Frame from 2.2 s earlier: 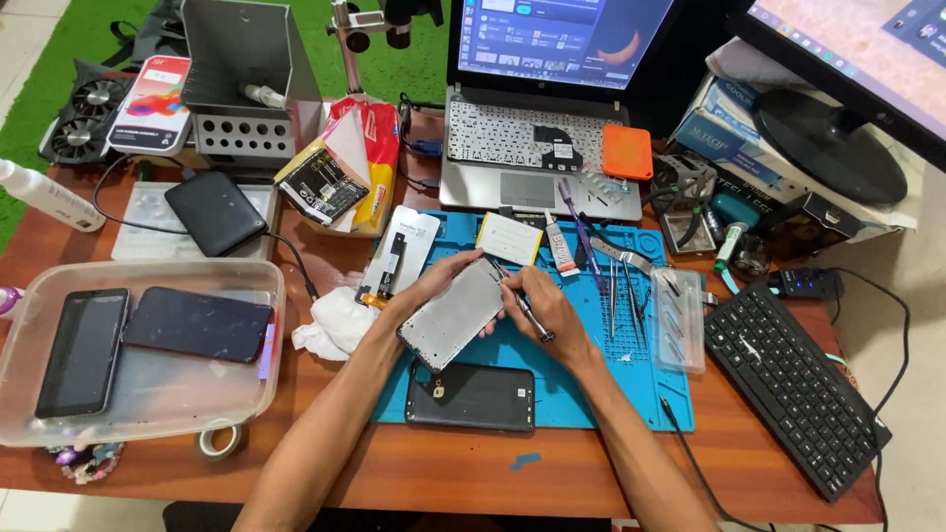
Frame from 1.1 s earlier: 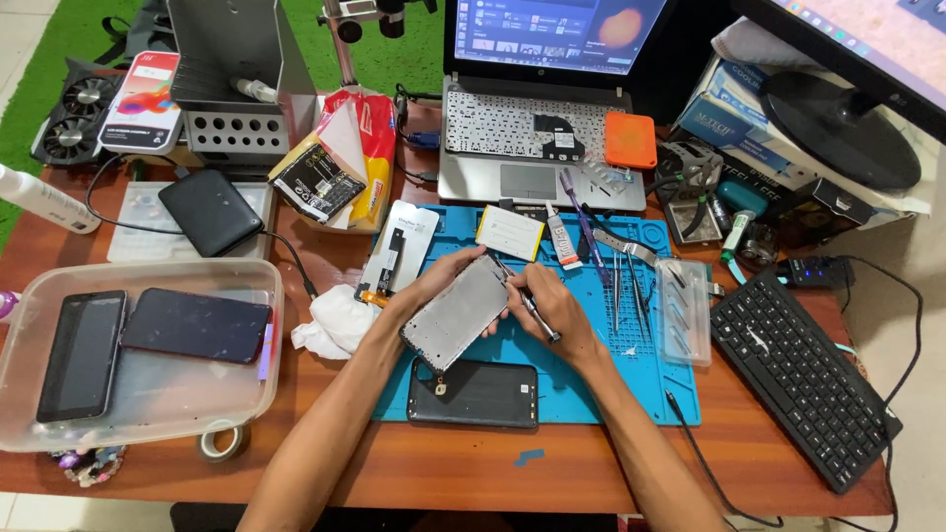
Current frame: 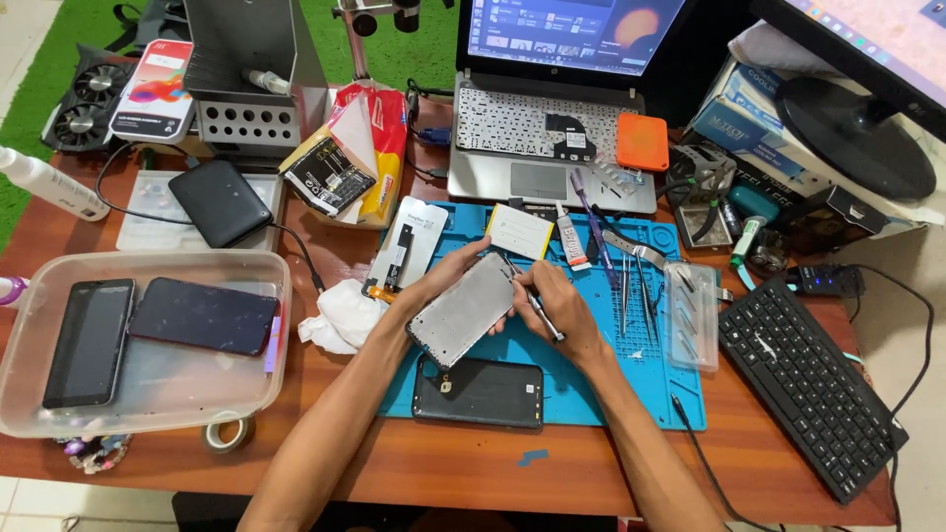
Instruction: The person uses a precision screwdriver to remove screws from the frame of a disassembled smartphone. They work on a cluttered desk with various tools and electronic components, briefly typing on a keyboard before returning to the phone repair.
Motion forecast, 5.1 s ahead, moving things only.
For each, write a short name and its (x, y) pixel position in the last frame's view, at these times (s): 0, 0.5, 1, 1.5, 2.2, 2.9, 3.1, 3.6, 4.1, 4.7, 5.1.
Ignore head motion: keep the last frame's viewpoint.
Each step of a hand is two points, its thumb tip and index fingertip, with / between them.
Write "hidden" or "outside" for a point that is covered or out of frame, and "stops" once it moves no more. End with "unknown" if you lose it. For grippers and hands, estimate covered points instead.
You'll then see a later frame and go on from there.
precision screwdriver: (537, 307) (547, 301) (546, 294) (547, 297) (572, 299) (540, 298) (543, 300) (543, 300) (542, 302) stops
left hand: (502, 239)/(520, 279) (488, 225)/(520, 289) (468, 220)/(527, 250) (469, 218)/(525, 256) (463, 218)/(522, 242) (478, 234)/(524, 261) (481, 234)/(523, 263) (479, 233)/(521, 259) (476, 233)/(520, 264) (482, 236)/(518, 270) (485, 236)/(517, 281)
right hand: (510, 284)/(521, 290) (520, 274)/(528, 273) (529, 271)/(536, 271) (534, 271)/(534, 271) (555, 262)/(543, 285) (524, 283)/(530, 278) (525, 282)/(532, 277) (526, 283)/(530, 281) (525, 284)/(529, 283) (520, 288)/(531, 293) (517, 290)/(526, 294)

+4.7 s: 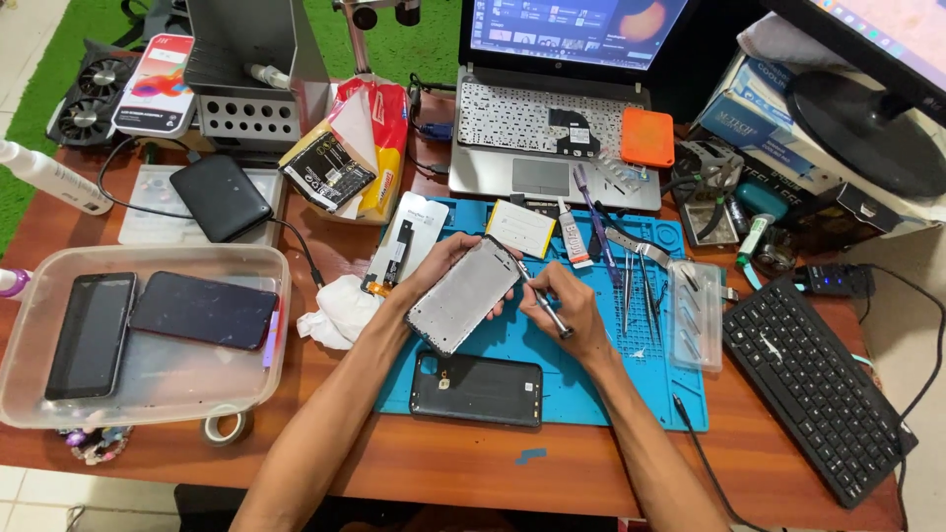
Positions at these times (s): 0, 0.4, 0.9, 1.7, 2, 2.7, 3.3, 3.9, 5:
precision screwdriver: (544, 304) (539, 305) (540, 308) (531, 297) (529, 293) (531, 295) (534, 303) (527, 294) (525, 297)
left hand: (482, 232)/(518, 266) (485, 232)/(517, 277) (485, 233)/(520, 273) (500, 248)/(515, 273) (502, 250)/(514, 271) (497, 248)/(508, 272) (507, 252)/(516, 277) (496, 248)/(508, 262) (486, 242)/(502, 247)
right hand: (521, 285)/(531, 290) (517, 287)/(526, 291) (520, 285)/(526, 292) (508, 284)/(516, 282) (508, 278)/(515, 280) (510, 280)/(518, 283) (513, 285)/(524, 292) stops

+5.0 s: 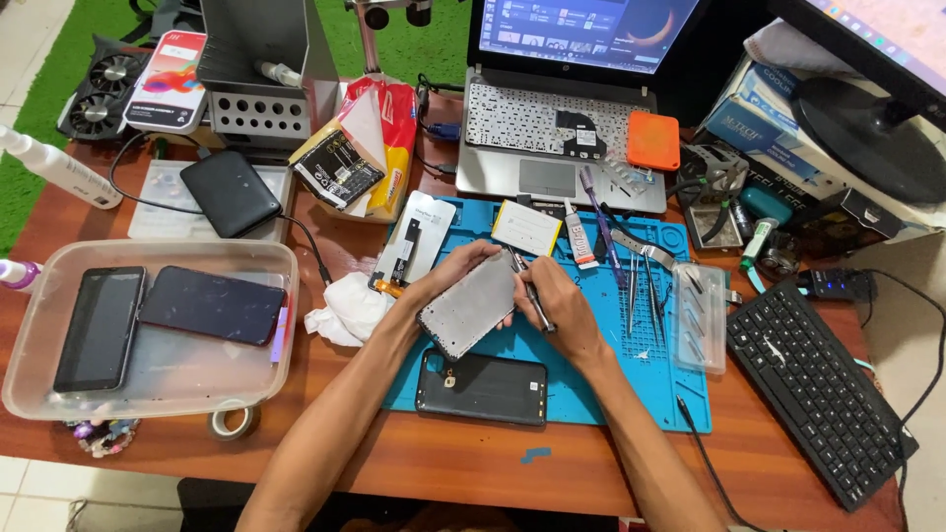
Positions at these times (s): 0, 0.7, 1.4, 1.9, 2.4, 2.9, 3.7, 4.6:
precision screwdriver: (531, 294) (573, 279) (550, 263) (550, 266) (546, 271) (544, 267) (571, 270) (547, 318)
left hand: (490, 241)/(505, 246) (497, 237)/(527, 290) (501, 248)/(519, 291) (511, 253)/(520, 310) (510, 253)/(521, 301) (498, 237)/(525, 278) (513, 298)/(498, 250) (517, 303)/(498, 255)
right hand: (512, 282)/(522, 288) (553, 258)/(559, 256) (539, 264)/(524, 248) (521, 260)/(518, 275) (530, 265)/(517, 262) (538, 285)/(549, 260) (558, 250)/(559, 243) (532, 303)/(539, 307)

